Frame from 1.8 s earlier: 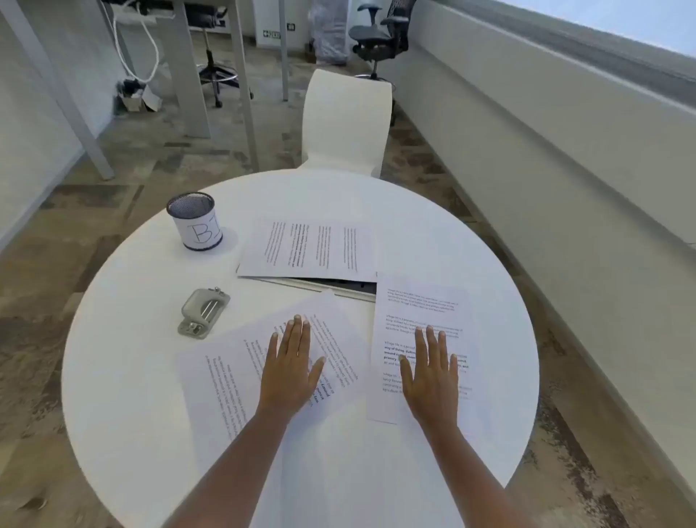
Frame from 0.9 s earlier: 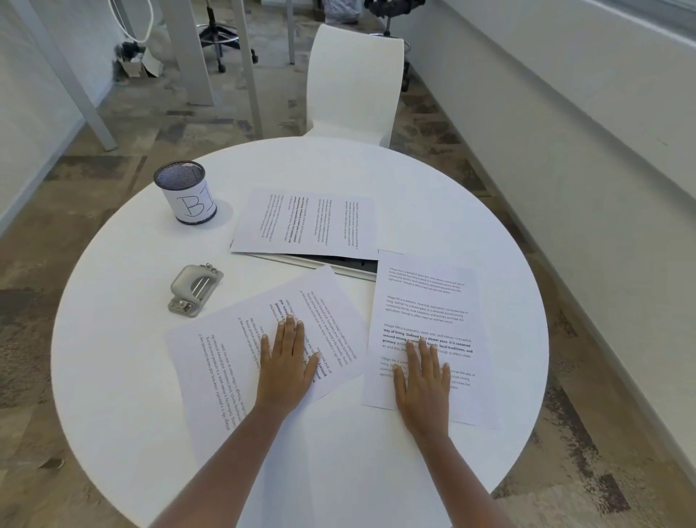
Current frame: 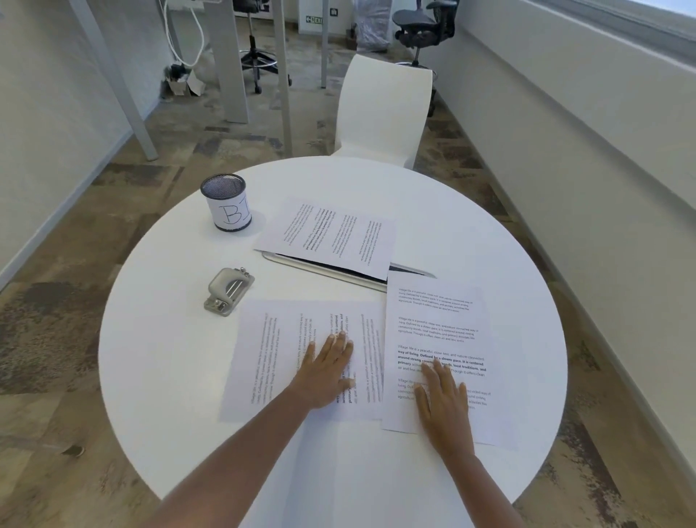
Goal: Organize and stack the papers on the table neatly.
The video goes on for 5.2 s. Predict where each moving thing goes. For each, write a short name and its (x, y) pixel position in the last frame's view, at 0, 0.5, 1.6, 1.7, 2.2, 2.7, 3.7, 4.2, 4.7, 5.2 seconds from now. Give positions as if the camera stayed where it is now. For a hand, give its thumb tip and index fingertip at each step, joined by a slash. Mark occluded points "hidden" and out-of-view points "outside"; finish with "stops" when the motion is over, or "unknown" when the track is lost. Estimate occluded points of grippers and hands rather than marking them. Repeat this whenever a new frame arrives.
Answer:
printed paper sheet: (315, 357) (330, 368) (328, 380) (323, 375) (290, 382) hidden hidden hidden hidden hidden
printed paper sheet: (443, 351) (435, 357) (411, 386) (409, 385) (351, 371) (339, 364) (329, 351) (312, 379) (293, 387) (300, 391)
printed paper sheet: (329, 233) (329, 233) (329, 233) (329, 233) (329, 233) (329, 233) (326, 236) (330, 276) (345, 316) (347, 316)
left hand: (351, 378)/(348, 339) (346, 384)/(361, 351) (307, 378)/(291, 320) (301, 369)/(270, 316) (300, 345)/(282, 326) (299, 347)/(283, 344) (301, 316)/(286, 288) (299, 317)/(285, 289) (301, 318)/(295, 293) (310, 336)/(300, 303)
right hand: (420, 386)/(424, 361) (435, 389)/(441, 369) (438, 394)/(480, 376) (438, 394)/(481, 379) (380, 375)/(416, 359) (380, 369)/(401, 360) (361, 280)/(357, 271) (337, 340)/(340, 346) (366, 376)/(372, 360) (401, 358)/(422, 352)

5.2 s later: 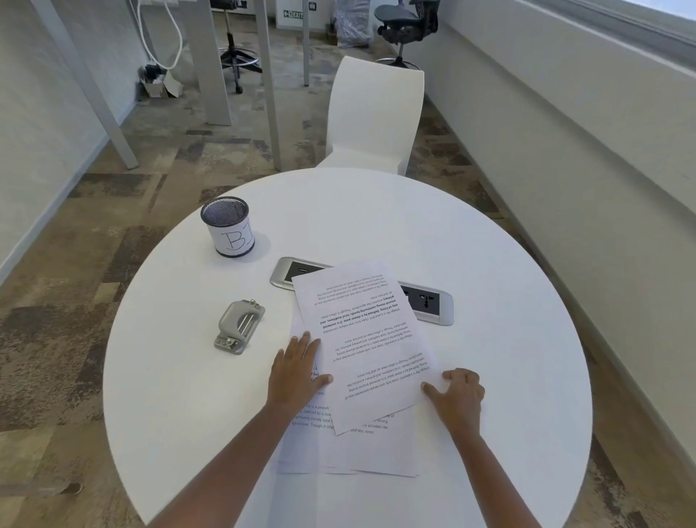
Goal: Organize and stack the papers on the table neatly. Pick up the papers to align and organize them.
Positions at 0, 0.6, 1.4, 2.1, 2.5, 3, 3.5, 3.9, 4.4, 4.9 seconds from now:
printed paper sheet: (322, 427) (335, 418) (392, 451) hidden hidden hidden hidden hidden hidden hidden
printed paper sheet: (362, 340) (380, 339) (348, 375) (346, 382) (348, 383) (349, 387) (354, 388) (358, 381) (373, 287) (392, 294)
left hand: (330, 370)/(315, 333) (328, 357)/(312, 315) (340, 302)/(340, 307) (294, 373)/(279, 366) (302, 382)/(287, 381) (309, 390)/(288, 378) (306, 388)/(284, 374) (306, 373)/(292, 367) (315, 291)/(314, 279) (326, 279)/(332, 272)
right hand: (425, 386)/(445, 378) (456, 385)/(454, 375) (450, 347)/(458, 318) (401, 398)/(423, 384) (404, 404)/(413, 397) (395, 403)/(389, 417) (387, 393)/(382, 393) (415, 405)/(403, 394) (433, 337)/(442, 358) (439, 311)/(436, 319)

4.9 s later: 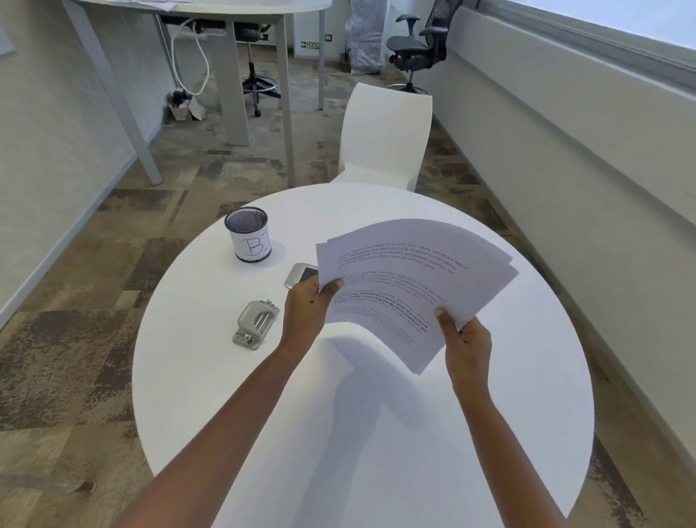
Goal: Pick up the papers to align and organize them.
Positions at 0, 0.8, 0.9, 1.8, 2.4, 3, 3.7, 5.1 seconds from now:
printed paper sheet: (397, 292) (386, 316) (383, 318) (366, 358) (374, 391) (375, 340) (383, 325) (389, 351)
left hand: (338, 277)/(343, 271) (345, 310)/(346, 301) (341, 310)/(345, 303) (321, 356)/(322, 350) (296, 371)/(305, 366) (295, 321)/(302, 315) (296, 324)/(298, 306) (300, 349)/(303, 337)
right hand: (440, 308)/(437, 315) (429, 331)/(436, 319) (428, 343)/(429, 340) (417, 403)/(417, 388) (451, 401)/(440, 387) (452, 366)/(448, 358) (452, 367)/(451, 347) (434, 382)/(429, 372)

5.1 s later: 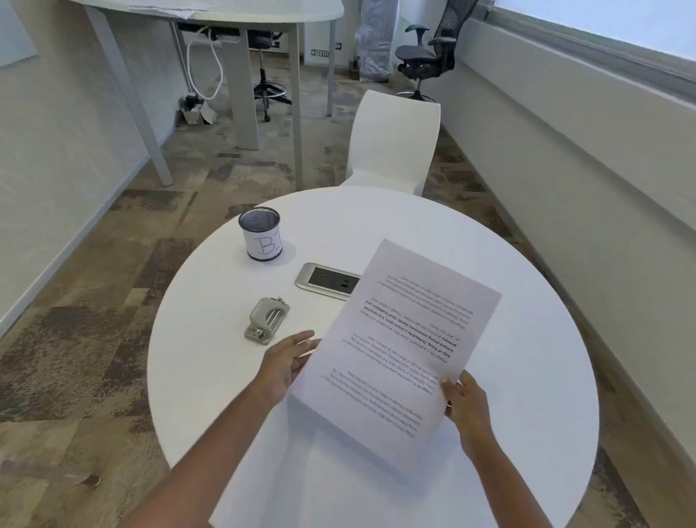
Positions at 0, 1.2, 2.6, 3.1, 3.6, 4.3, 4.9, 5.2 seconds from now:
printed paper sheet: (397, 348) (395, 314) (387, 348) (390, 314) (394, 325) (387, 325) (427, 358) (428, 374)
left hand: (311, 344)/(314, 333) (324, 312)/(331, 299) (291, 334)/(292, 326) (305, 326)/(310, 318) (310, 329)/(317, 316) (329, 353)/(335, 346) (363, 391)/(370, 385) (333, 373)/(339, 367)
right hand: (441, 380)/(436, 370) (444, 346)/(439, 339) (450, 392)/(445, 378) (458, 360)/(454, 351) (462, 374)/(457, 361) (443, 384)/(441, 392) (453, 403)/(454, 387) (468, 414)/(465, 395)

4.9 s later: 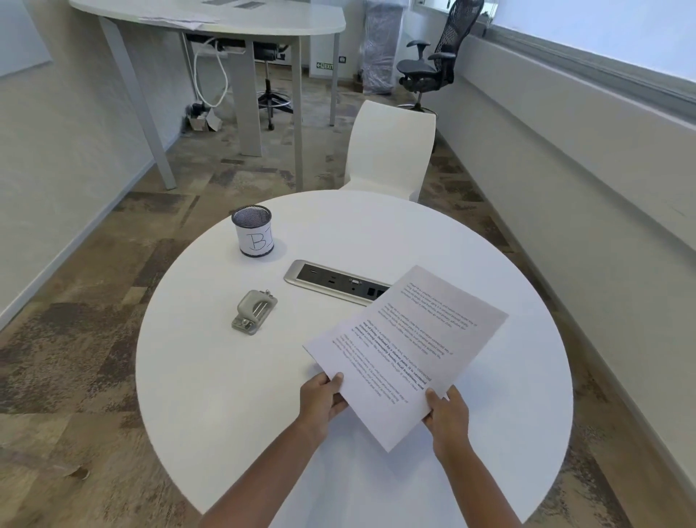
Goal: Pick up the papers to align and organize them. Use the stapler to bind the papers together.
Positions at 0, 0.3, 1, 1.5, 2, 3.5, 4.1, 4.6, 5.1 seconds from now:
printed paper sheet: (405, 348) (404, 364) (364, 372) (360, 355) (358, 362) (358, 348) (365, 357) (369, 355) (370, 353)
grey metal hole punch: (254, 310) (254, 310) (254, 310) (254, 310) (254, 309) (300, 321) (304, 329) (306, 324) (306, 323)
left hand: (342, 378)/(348, 373) (314, 360)/(320, 355) (304, 344)/(307, 344) (272, 320)/(278, 317) (247, 304)/(240, 310) (301, 314)/(296, 315) (306, 325)/(305, 328) (307, 322)/(306, 324) (306, 325)/(310, 320)
right hand: (428, 392)/(430, 377) (442, 403)/(440, 385) (405, 395)/(400, 380) (402, 385)/(397, 376) (399, 392)/(395, 381) (405, 372)/(400, 360) (413, 382)/(407, 371) stops

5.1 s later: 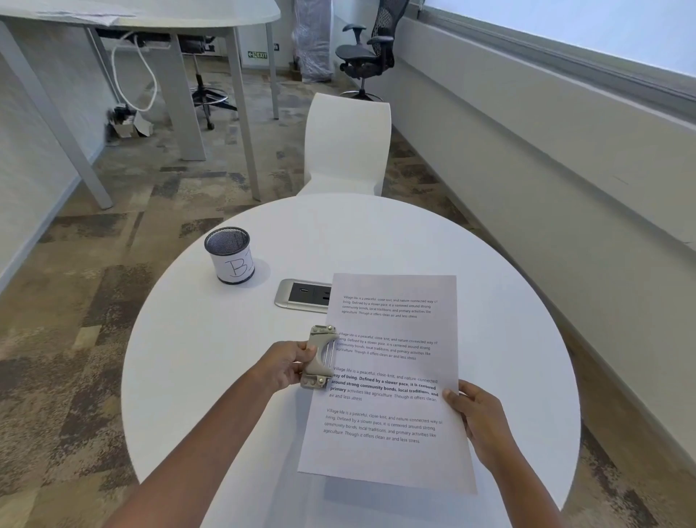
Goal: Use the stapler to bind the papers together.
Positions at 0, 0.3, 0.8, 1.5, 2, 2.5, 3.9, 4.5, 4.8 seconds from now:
printed paper sheet: (390, 373) (389, 376) (389, 374) (423, 388) (430, 390) (433, 392) (454, 336) (469, 347) (478, 378)
grey metal hole punch: (319, 356) (320, 357) (319, 354) (269, 358) (259, 359) stops
left hand: (315, 354)/(319, 350) (322, 354)/(321, 354) (327, 351)/(325, 353) (278, 351)/(272, 352) (267, 355)/(264, 352) (260, 351)/(250, 355) (375, 337)/(378, 337) (385, 351)/(391, 351) (410, 364)/(413, 364)
right hand: (444, 395)/(435, 383) (443, 395)/(435, 383) (443, 396)/(435, 384) (473, 412)/(466, 401) (481, 416)/(473, 404) (483, 417)/(476, 404) (503, 385)/(497, 375) (523, 392)/(511, 387) (543, 398)/(532, 390)

